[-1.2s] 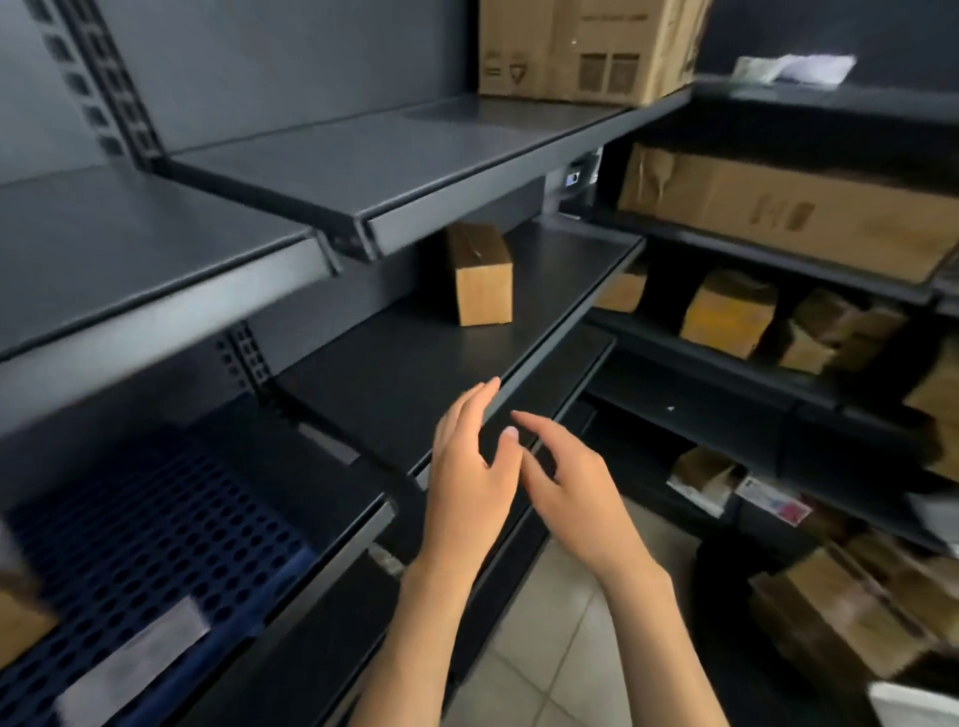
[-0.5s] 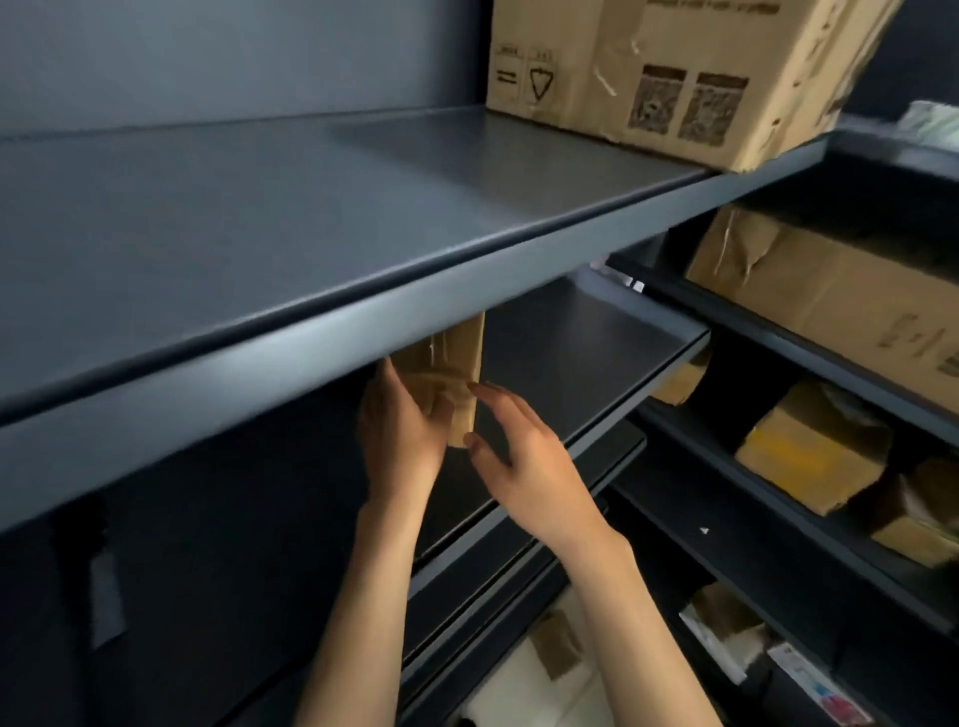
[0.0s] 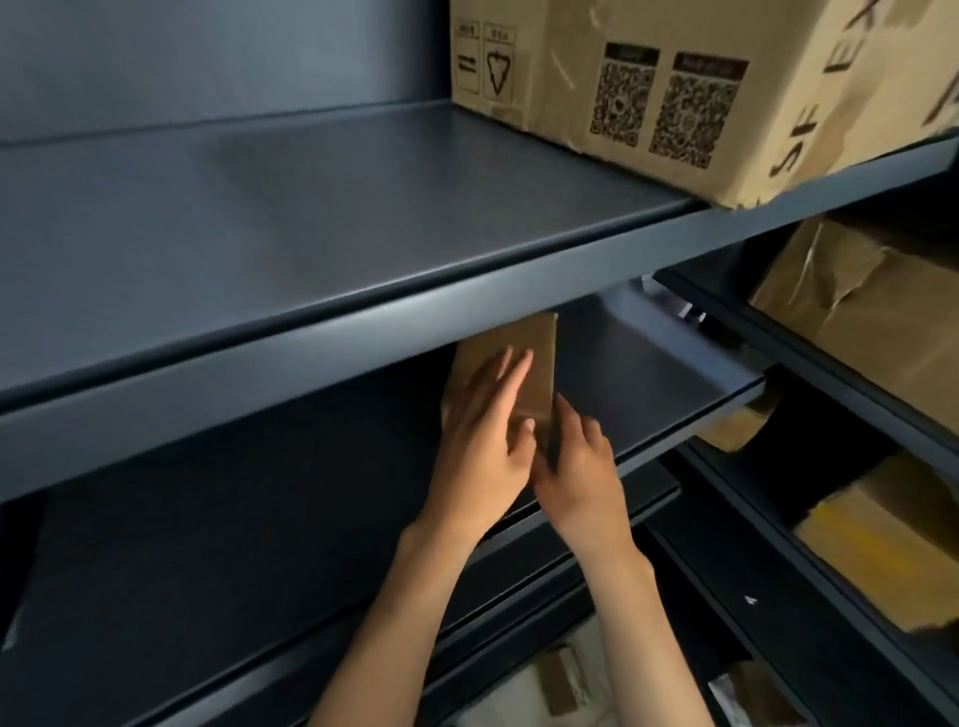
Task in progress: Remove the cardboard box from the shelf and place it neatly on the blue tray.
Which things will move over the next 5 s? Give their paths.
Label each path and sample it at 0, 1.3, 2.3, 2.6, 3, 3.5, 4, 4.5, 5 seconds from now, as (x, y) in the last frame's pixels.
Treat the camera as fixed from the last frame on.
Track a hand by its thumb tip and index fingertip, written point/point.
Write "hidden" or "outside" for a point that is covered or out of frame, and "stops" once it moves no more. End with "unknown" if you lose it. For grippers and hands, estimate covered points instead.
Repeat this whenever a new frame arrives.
long taped brown cardboard box: (509, 375) outside outside outside outside outside stops
right hand: (531, 444)/(556, 387) outside outside outside outside unknown

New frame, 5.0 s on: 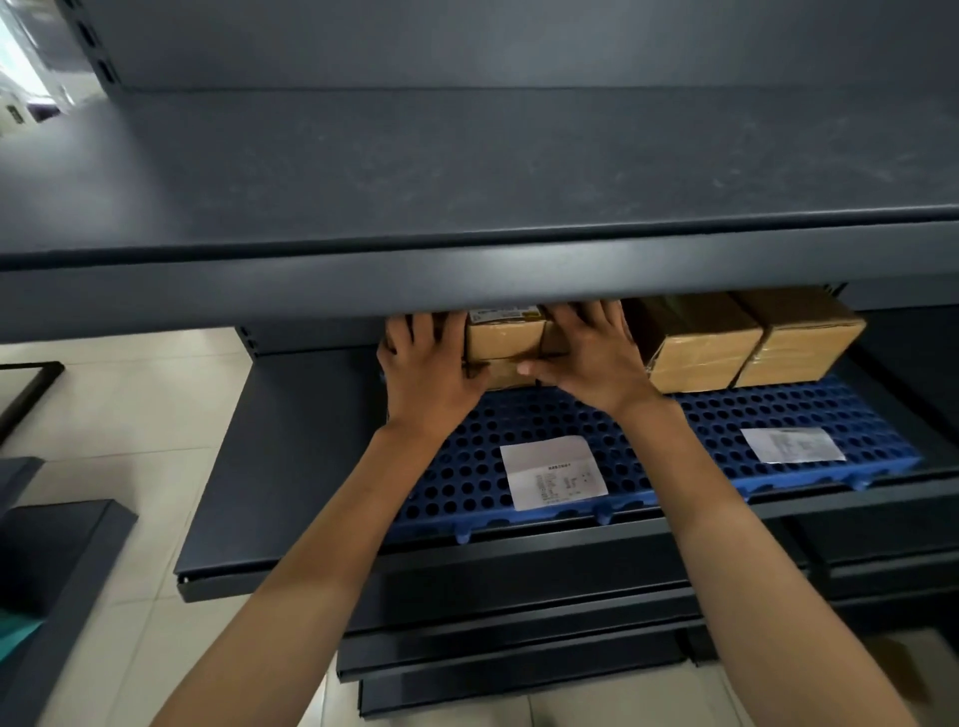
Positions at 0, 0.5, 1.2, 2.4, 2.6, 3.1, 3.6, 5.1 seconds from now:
left hand: (485, 371)/(456, 308) (492, 363)/(444, 315) (478, 375)/(449, 309) (464, 387)/(460, 298) (485, 376)/(458, 307) (481, 358)/(447, 313) (477, 352)/(448, 295) (690, 365)/(696, 314)
right hand: (523, 364)/(542, 293) (548, 369)/(550, 308) (574, 363)/(552, 298) (562, 363)/(556, 295) (552, 370)/(557, 298) (531, 361)/(562, 302) (531, 359)/(559, 298) (721, 349)/(766, 285)

